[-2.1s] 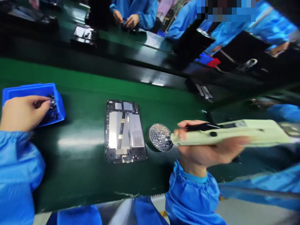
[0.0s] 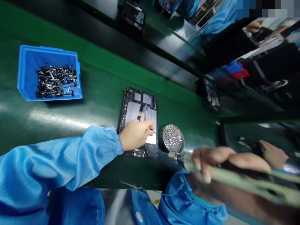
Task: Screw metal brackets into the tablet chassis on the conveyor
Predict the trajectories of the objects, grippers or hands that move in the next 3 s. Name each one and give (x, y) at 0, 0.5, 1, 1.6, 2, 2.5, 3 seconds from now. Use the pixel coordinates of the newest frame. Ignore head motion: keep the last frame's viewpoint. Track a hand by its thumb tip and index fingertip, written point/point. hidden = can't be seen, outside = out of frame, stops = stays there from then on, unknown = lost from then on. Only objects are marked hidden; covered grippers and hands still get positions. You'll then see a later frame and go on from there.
cream electric screwdriver: (244, 178) (243, 148) (239, 143) (267, 152) (280, 95) (162, 49) (154, 52)
small metal bracket: (154, 132) (157, 136) (155, 132) (125, 79) (127, 87) stops
left hand: (149, 131)/(151, 133) (154, 132)/(152, 135) (153, 130)/(150, 133) (129, 76)/(123, 81) (126, 85)/(126, 87) (125, 87)/(126, 89) (125, 87)/(126, 90)
right hand: (273, 176)/(232, 152) (225, 136)/(216, 131) (219, 133)/(212, 128) (244, 135)/(234, 126) (241, 78)/(235, 75) (152, 30)/(146, 39) (141, 37)/(138, 46)

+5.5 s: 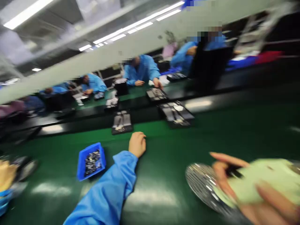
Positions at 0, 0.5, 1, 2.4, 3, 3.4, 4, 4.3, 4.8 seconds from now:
cream electric screwdriver: (260, 184) (243, 160) (239, 156) (295, 181) (225, 202) (184, 221) (166, 216) (163, 217) (258, 216)
open black tablet chassis: (177, 114) (177, 114) (177, 114) (157, 114) (153, 185) stops
left hand: (142, 139)/(146, 137) (146, 136)/(147, 136) (147, 137)/(148, 136) (146, 113)/(141, 112) (141, 189)/(137, 174) (103, 156)/(101, 154) (98, 148)/(96, 147) (148, 165)/(152, 168) (165, 181)/(169, 185)
right hand: (237, 167)/(208, 153) (230, 157)/(212, 142) (223, 151)/(210, 140) (282, 175)/(241, 148) (225, 204)/(184, 166) (183, 224)/(158, 182) (165, 224)/(150, 190) (158, 222)/(147, 192) outside/(211, 172)

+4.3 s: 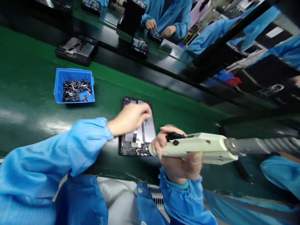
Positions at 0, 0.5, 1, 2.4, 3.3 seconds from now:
cream electric screwdriver: (193, 148) (286, 153) (233, 135) (222, 127) (144, 68)
small metal bracket: hidden (150, 132) (142, 103) (126, 98) (126, 100)
left hand: (147, 113)/(149, 117) (150, 128)/(151, 131) (144, 99)/(137, 99) (123, 96)/(124, 98) (124, 99)/(125, 100)
right hand: (194, 151)/(163, 129) outside/(240, 125) (236, 135)/(214, 118) (241, 125)/(209, 109) (140, 56)/(133, 62)

